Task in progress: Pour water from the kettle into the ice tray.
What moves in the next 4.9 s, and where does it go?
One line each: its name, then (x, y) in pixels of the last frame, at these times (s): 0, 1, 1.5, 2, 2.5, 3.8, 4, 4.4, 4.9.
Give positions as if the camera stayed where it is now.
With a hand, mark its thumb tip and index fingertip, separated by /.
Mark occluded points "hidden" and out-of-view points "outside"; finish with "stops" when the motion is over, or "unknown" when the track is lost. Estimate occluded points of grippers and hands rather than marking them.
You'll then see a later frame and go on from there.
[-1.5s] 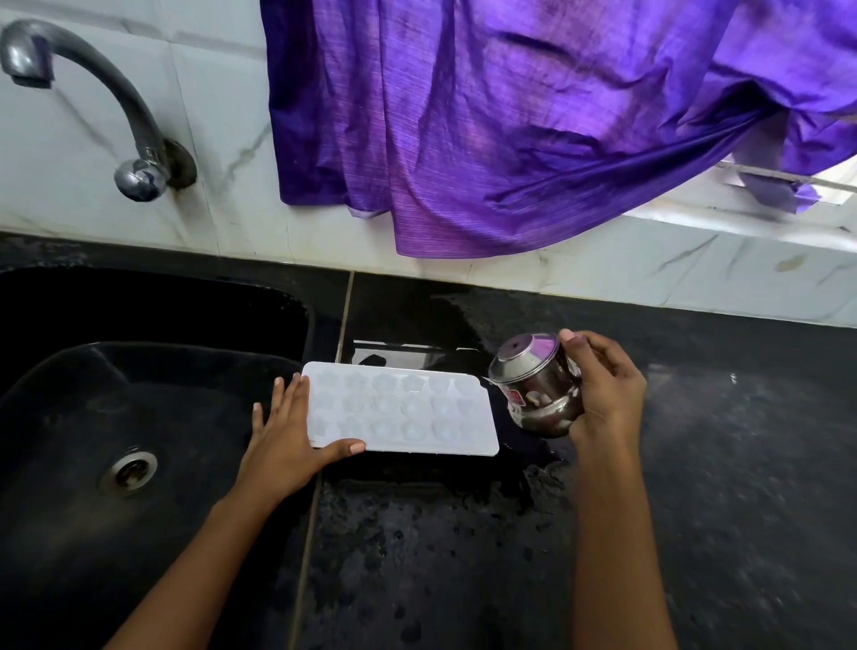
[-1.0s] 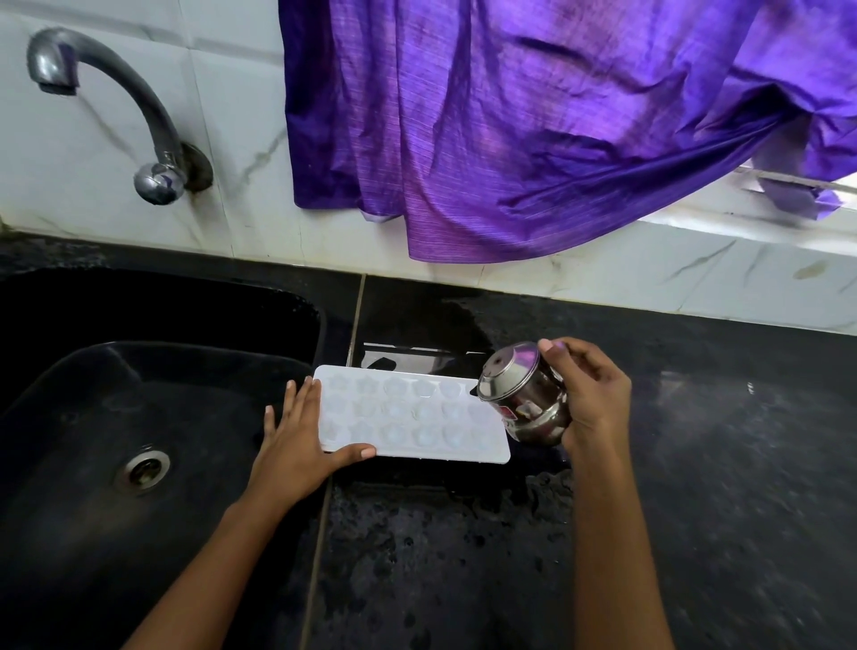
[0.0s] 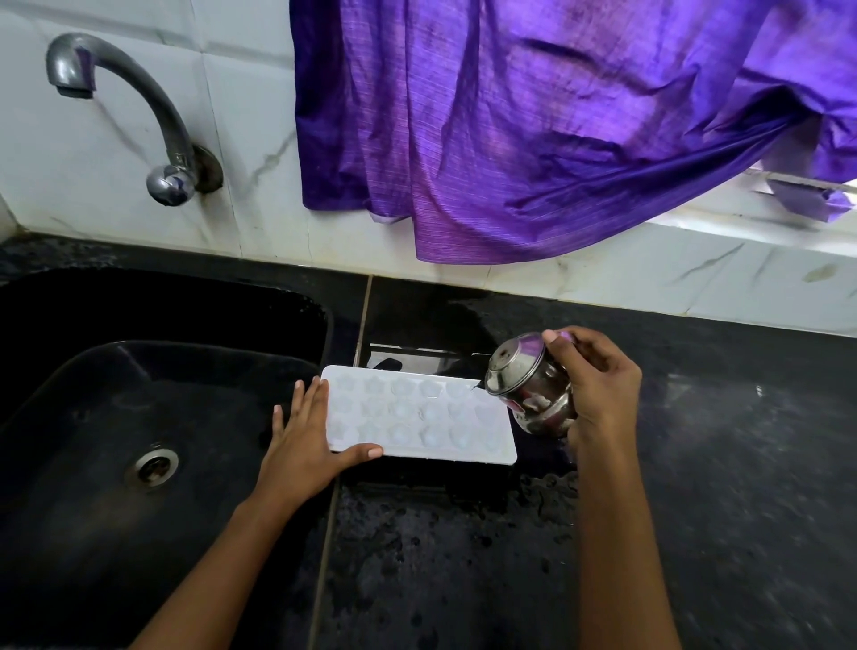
small steel kettle: (532, 385) (504, 388) (499, 387) (502, 381) (499, 383) (461, 376) stops
right hand: (545, 332)/(557, 330) (519, 340)/(531, 336) (507, 340)/(516, 336) (510, 332)/(522, 325) (512, 334)/(524, 330) (463, 329)/(470, 322) (462, 324)/(472, 320) (466, 326)/(475, 321) (474, 329)/(484, 326)

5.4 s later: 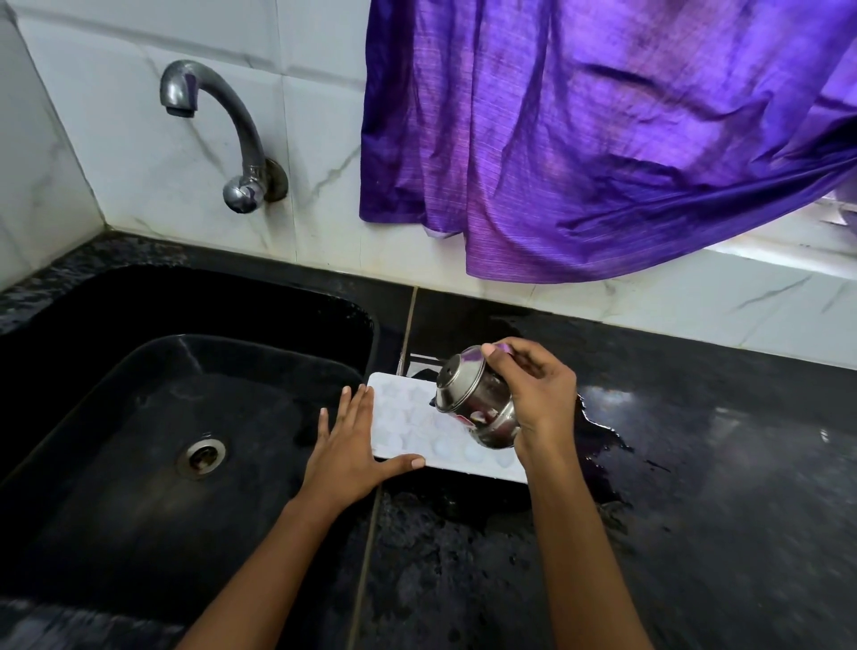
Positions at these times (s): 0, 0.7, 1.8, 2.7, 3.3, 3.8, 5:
small steel kettle: (479, 395) (480, 384) (453, 388) (446, 375) (486, 385) (604, 431) (620, 442)
right hand: (484, 347)/(491, 344) (484, 334)/(492, 329) (458, 341)/(464, 338) (445, 327)/(455, 322) (504, 337)/(514, 335) (615, 378)/(631, 378) (623, 385)/(639, 382)

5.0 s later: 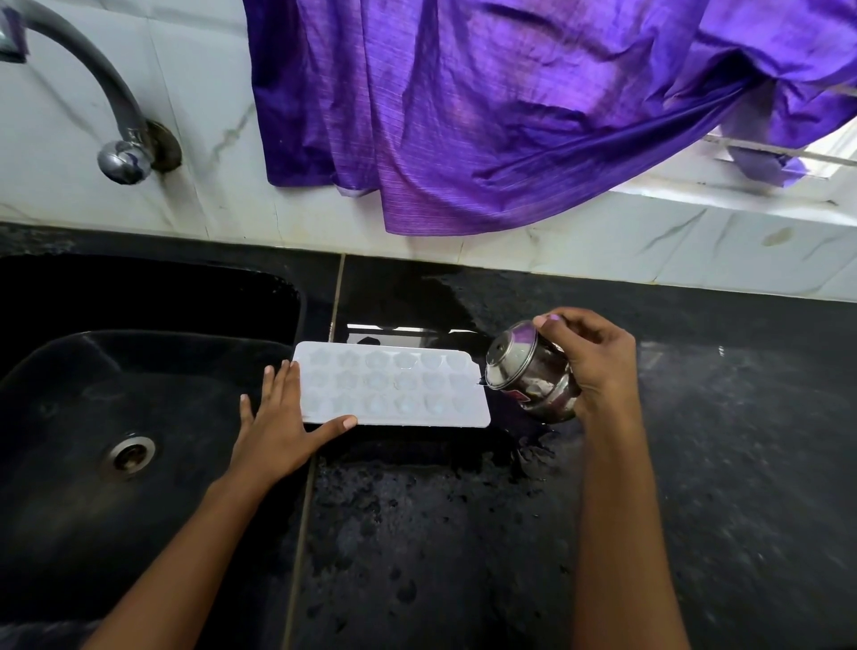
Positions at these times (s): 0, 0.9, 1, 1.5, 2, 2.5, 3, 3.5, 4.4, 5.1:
small steel kettle: (533, 371) (528, 369) (524, 369) (505, 371) (500, 366) (500, 363) (499, 368) (476, 367) (462, 361) (462, 354)
right hand: (533, 318)/(544, 312) (539, 317)/(551, 316) (535, 316)/(546, 318) (504, 322)/(514, 315) (496, 318)/(506, 311) (495, 314)/(506, 306) (504, 318)/(514, 313) (478, 317)/(488, 310) (456, 314)/(462, 307) (456, 306)/(464, 298)

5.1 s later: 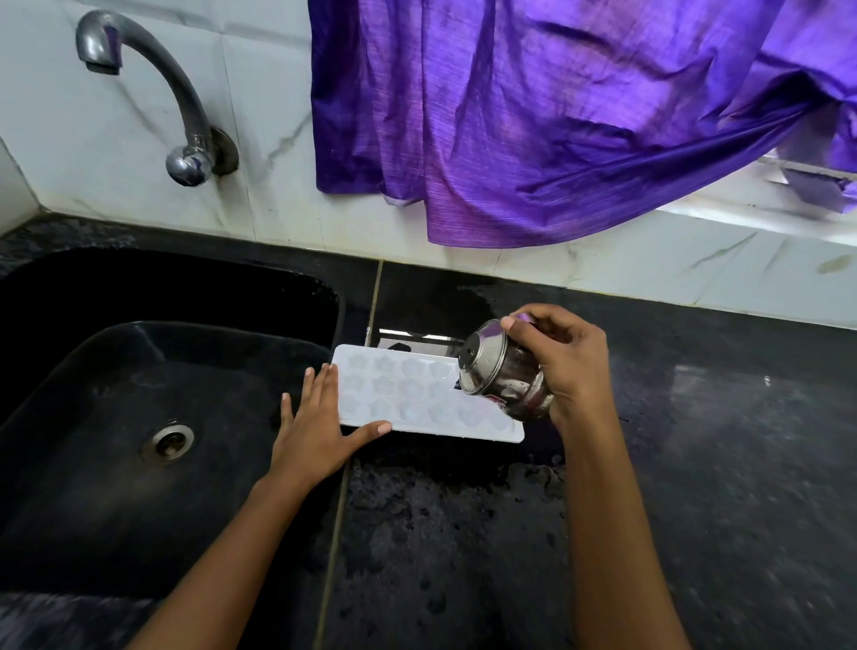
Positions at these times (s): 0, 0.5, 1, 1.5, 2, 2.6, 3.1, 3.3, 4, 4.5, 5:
small steel kettle: (505, 369) (507, 378) (478, 378) (468, 370) (466, 364) (472, 375) (439, 373) (431, 370) (426, 358) (433, 364) (413, 362)
right hand: (502, 320)/(511, 313) (512, 329)/(523, 323) (471, 330)/(479, 327) (462, 321)/(467, 317) (455, 315)/(463, 311) (470, 325)/(477, 321) (436, 323)/(442, 319) (421, 324)/(427, 322) (406, 302)/(416, 296) (418, 313)/(427, 312) (410, 311)/(416, 310)

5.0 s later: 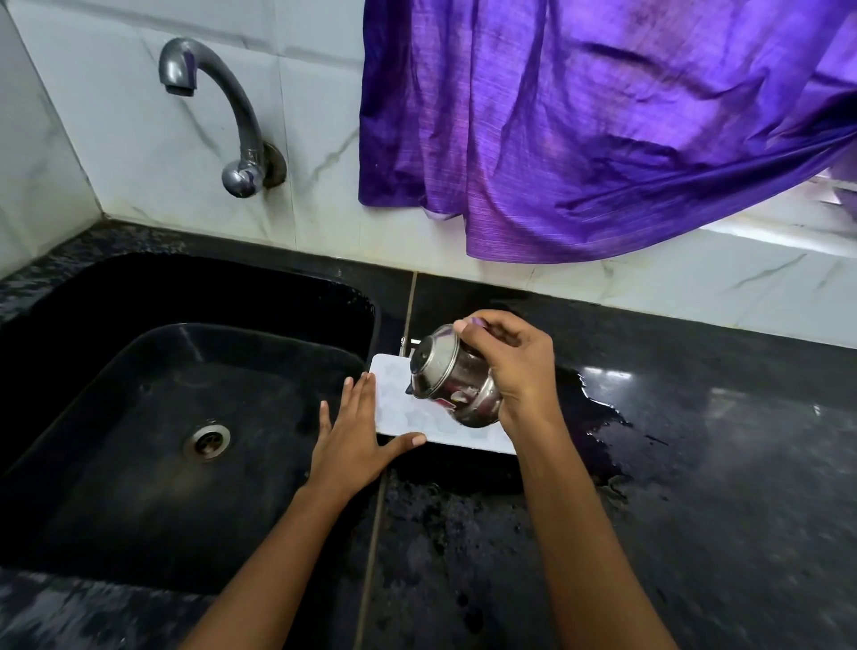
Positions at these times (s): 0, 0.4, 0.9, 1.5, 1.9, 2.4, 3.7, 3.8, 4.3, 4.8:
small steel kettle: (457, 375) (437, 375) (436, 366) (448, 380) (465, 374) (475, 340) (463, 317) stops
left hand: (428, 435)/(367, 368) (426, 438)/(368, 367) (425, 436)/(367, 366) (425, 438)/(368, 367) (448, 388)/(422, 343) (472, 345)/(455, 316) (453, 330)/(417, 293) (449, 346)/(412, 300) (419, 430)/(369, 347) (410, 446)/(374, 358)
right hand: (454, 325)/(461, 323) (416, 327)/(422, 325) (414, 318)/(422, 313) (451, 332)/(459, 330) (507, 343)/(514, 347) (520, 323)/(514, 324) (513, 315)/(522, 299) (518, 330)/(526, 314) (496, 454)/(545, 379) (485, 457)/(543, 382)

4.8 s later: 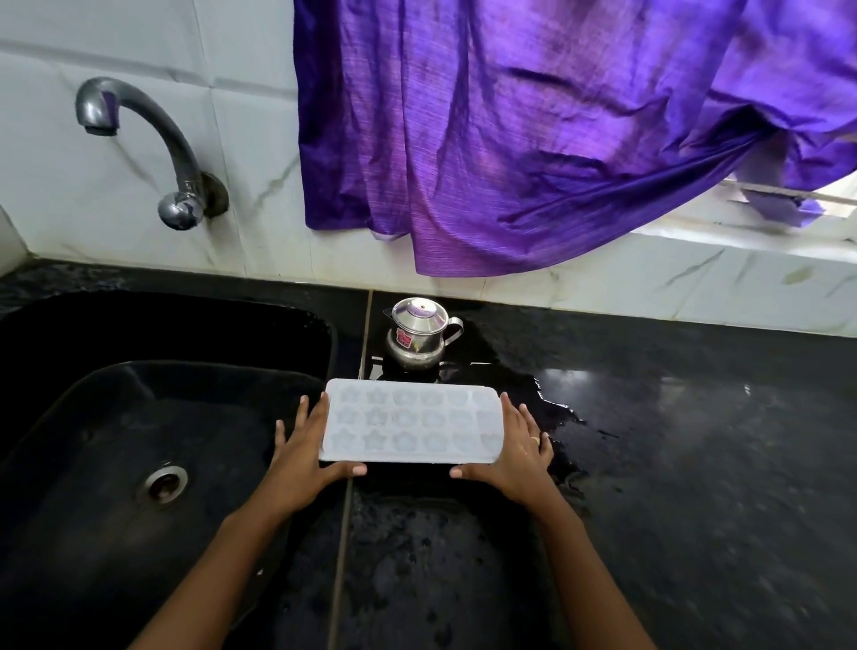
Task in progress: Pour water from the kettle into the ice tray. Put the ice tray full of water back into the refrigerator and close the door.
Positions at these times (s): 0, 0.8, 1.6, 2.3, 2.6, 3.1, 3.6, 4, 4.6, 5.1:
white ice tray: (412, 421) (248, 490) outside hidden hidden hidden hidden hidden hidden hidden
left hand: (370, 469)/(330, 383) (146, 613)/(94, 471) outside unknown
right hand: (446, 471)/(498, 390) (302, 566)/(347, 427) outside/(33, 613) unknown

